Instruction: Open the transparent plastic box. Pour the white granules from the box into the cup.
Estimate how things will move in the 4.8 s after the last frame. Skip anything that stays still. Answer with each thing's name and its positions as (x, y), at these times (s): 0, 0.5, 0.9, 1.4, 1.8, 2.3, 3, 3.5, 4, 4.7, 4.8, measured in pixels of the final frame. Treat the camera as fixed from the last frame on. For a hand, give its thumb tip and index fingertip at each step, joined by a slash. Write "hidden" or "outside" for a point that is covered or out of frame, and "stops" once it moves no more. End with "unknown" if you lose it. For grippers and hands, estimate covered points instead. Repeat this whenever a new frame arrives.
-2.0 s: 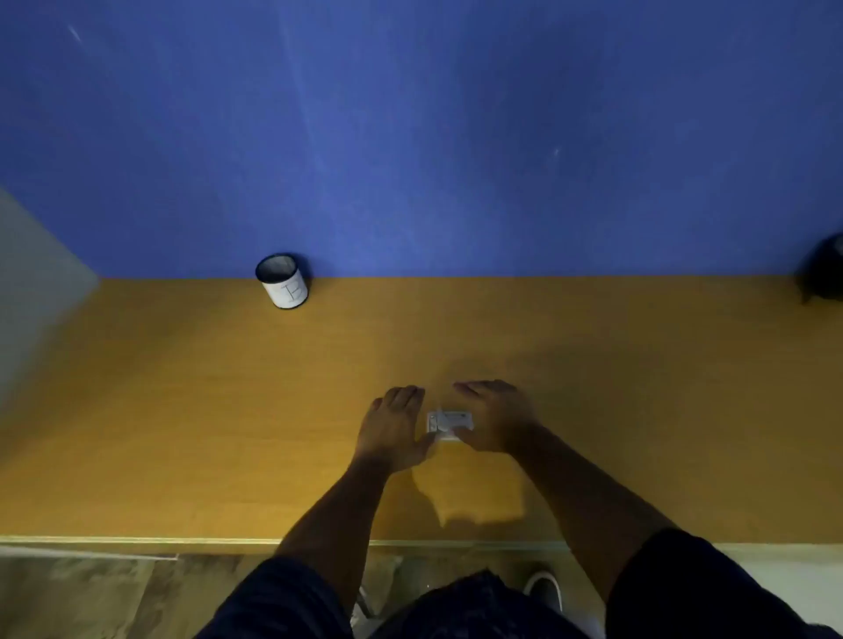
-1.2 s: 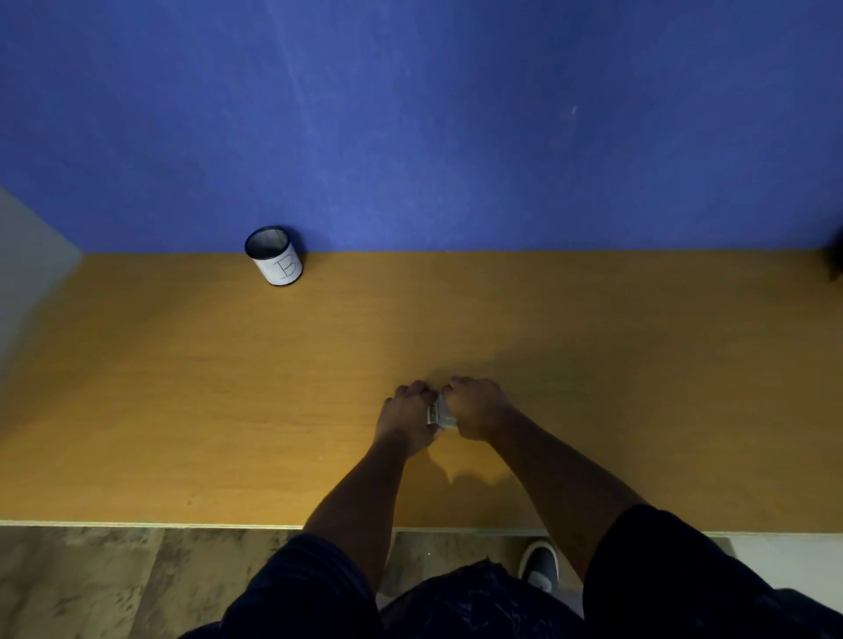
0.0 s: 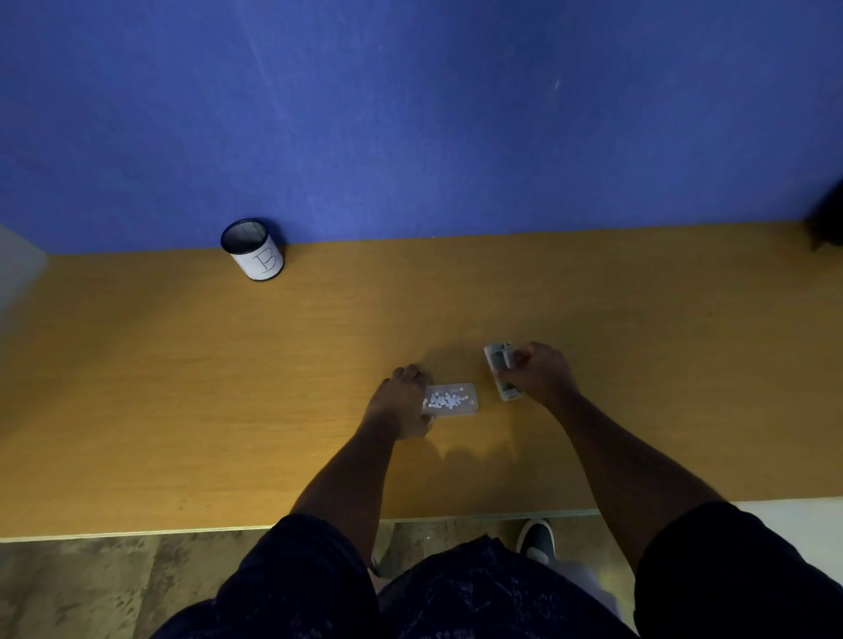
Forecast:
transparent plastic box tray: (449, 399) (448, 403) (445, 403) (443, 391) (441, 394) (409, 357) (288, 247) (246, 222) (229, 228) (243, 241) (252, 234)
grey hole-punch style lid: (503, 372) (533, 387) (535, 394) (540, 389) stops
left hand: (432, 421)/(429, 380) (433, 423)/(427, 381) (431, 425)/(423, 381) (430, 414)/(419, 374) (428, 418)/(421, 378) (393, 382)/(384, 353) (259, 281)/(229, 247) (256, 280)/(228, 242) (248, 259)/(236, 248) (263, 273)/(251, 265) (266, 274)/(254, 268)
right hand: (497, 375)/(517, 364) (526, 382)/(547, 379) (525, 378)/(545, 385) (498, 366)/(510, 359) (471, 380)/(472, 381) (441, 366)/(434, 362) (316, 256)/(317, 257) (267, 219)/(269, 227) (241, 231)/(242, 222) (268, 229)/(275, 232) (279, 227)/(287, 233)

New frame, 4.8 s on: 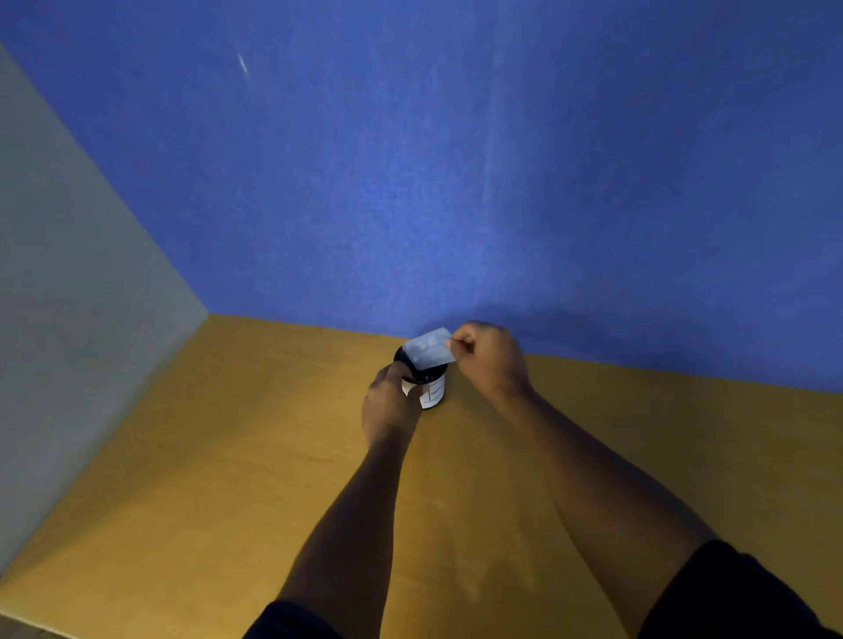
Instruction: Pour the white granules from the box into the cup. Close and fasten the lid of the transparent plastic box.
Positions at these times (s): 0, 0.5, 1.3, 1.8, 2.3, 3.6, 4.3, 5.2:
transparent plastic box tray: (431, 348) (462, 358) (432, 350) (512, 413) (618, 569) (618, 600) hidden (604, 615)
grey hole-punch style lid: (770, 617) (770, 617) (770, 617) (770, 617) (770, 617) (750, 604) (591, 578) (584, 576)
left hand: (424, 386)/(411, 375) (415, 378)/(401, 364) (413, 369)/(390, 344) (505, 442)/(477, 386) (586, 588)/(575, 529) (593, 627)/(579, 562) (592, 633)/(582, 573) (597, 628)/(581, 571)
right hand: (455, 341)/(461, 348) (484, 361)/(489, 366) (456, 351)/(459, 357) (540, 415)/(543, 429) (667, 592)/(658, 602) (771, 617)/outside (639, 627)/(620, 582) (615, 626)/(602, 572)

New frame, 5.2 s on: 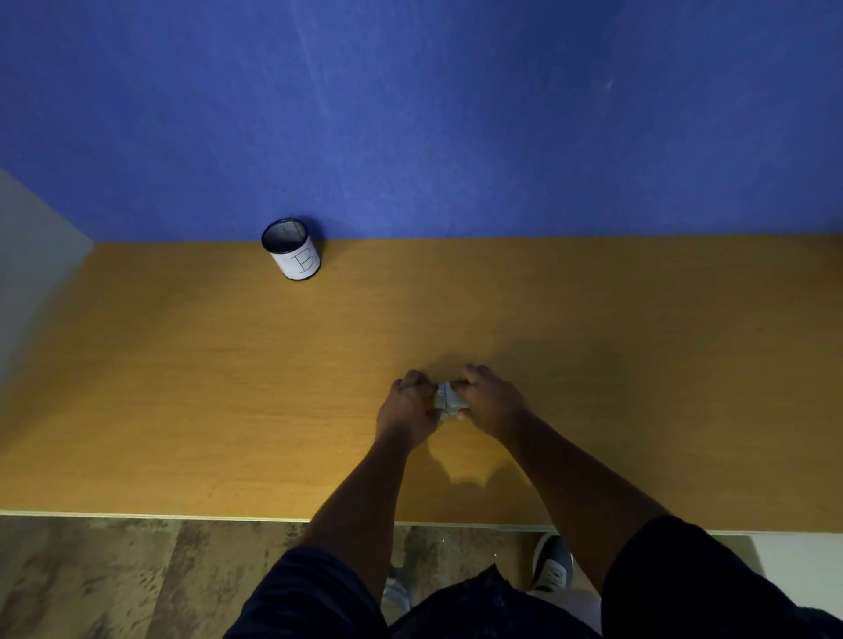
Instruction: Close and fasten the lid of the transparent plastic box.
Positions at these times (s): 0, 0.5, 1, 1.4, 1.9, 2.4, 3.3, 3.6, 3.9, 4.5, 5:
grey hole-punch style lid: (452, 397) (460, 397) (460, 398) (462, 399) (461, 401) (460, 401) (457, 413) (462, 409) (457, 402) (457, 400) (461, 406)
left hand: (445, 418)/(438, 386) (442, 419)/(440, 381) (441, 418)/(441, 383) (443, 421)/(439, 383) (440, 419)/(440, 382) (440, 423)/(436, 389) (432, 426)/(441, 404) (431, 425)/(445, 405) (431, 418)/(443, 403) (431, 417)/(442, 401) (429, 402)/(437, 391)
right hand: (460, 415)/(455, 385) (482, 417)/(471, 383) (483, 418)/(479, 384) (492, 423)/(483, 390) (485, 418)/(482, 394) (484, 422)/(486, 384) (481, 400)/(486, 409) (482, 395)/(494, 406) (488, 398)/(481, 394) (486, 408)/(485, 400) (489, 382)/(482, 380)

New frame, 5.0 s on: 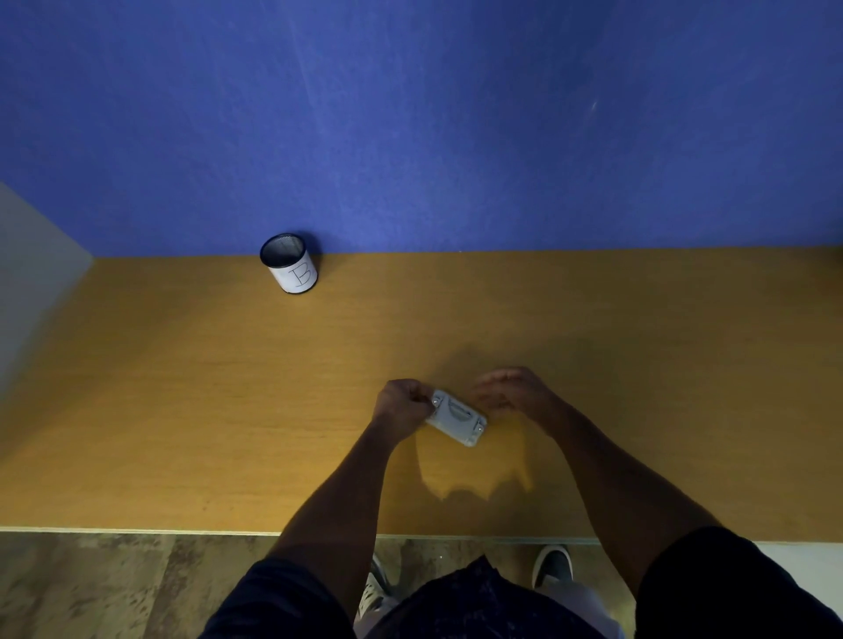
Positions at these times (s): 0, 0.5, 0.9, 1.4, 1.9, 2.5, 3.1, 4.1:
transparent plastic box tray: (456, 419) (451, 402) (454, 392) (455, 402) (460, 411) (459, 406) (445, 395) (458, 422)
grey hole-punch style lid: (457, 418) (452, 407) (454, 399) (455, 407) (460, 416) (460, 405) (445, 387) (458, 415)
left hand: (424, 413)/(432, 403) (447, 380)/(447, 373) (442, 380)/(442, 377) (445, 384)/(444, 378) (451, 392)/(449, 386) (437, 399)/(445, 389) (422, 405)/(432, 398) (433, 418)/(426, 418)
right hand: (483, 393)/(476, 391) (458, 377)/(455, 377) (468, 374)/(464, 371) (458, 372)/(457, 375) (458, 378)/(462, 380) (477, 406)/(471, 402) (469, 401)/(467, 388) (488, 428)/(493, 432)

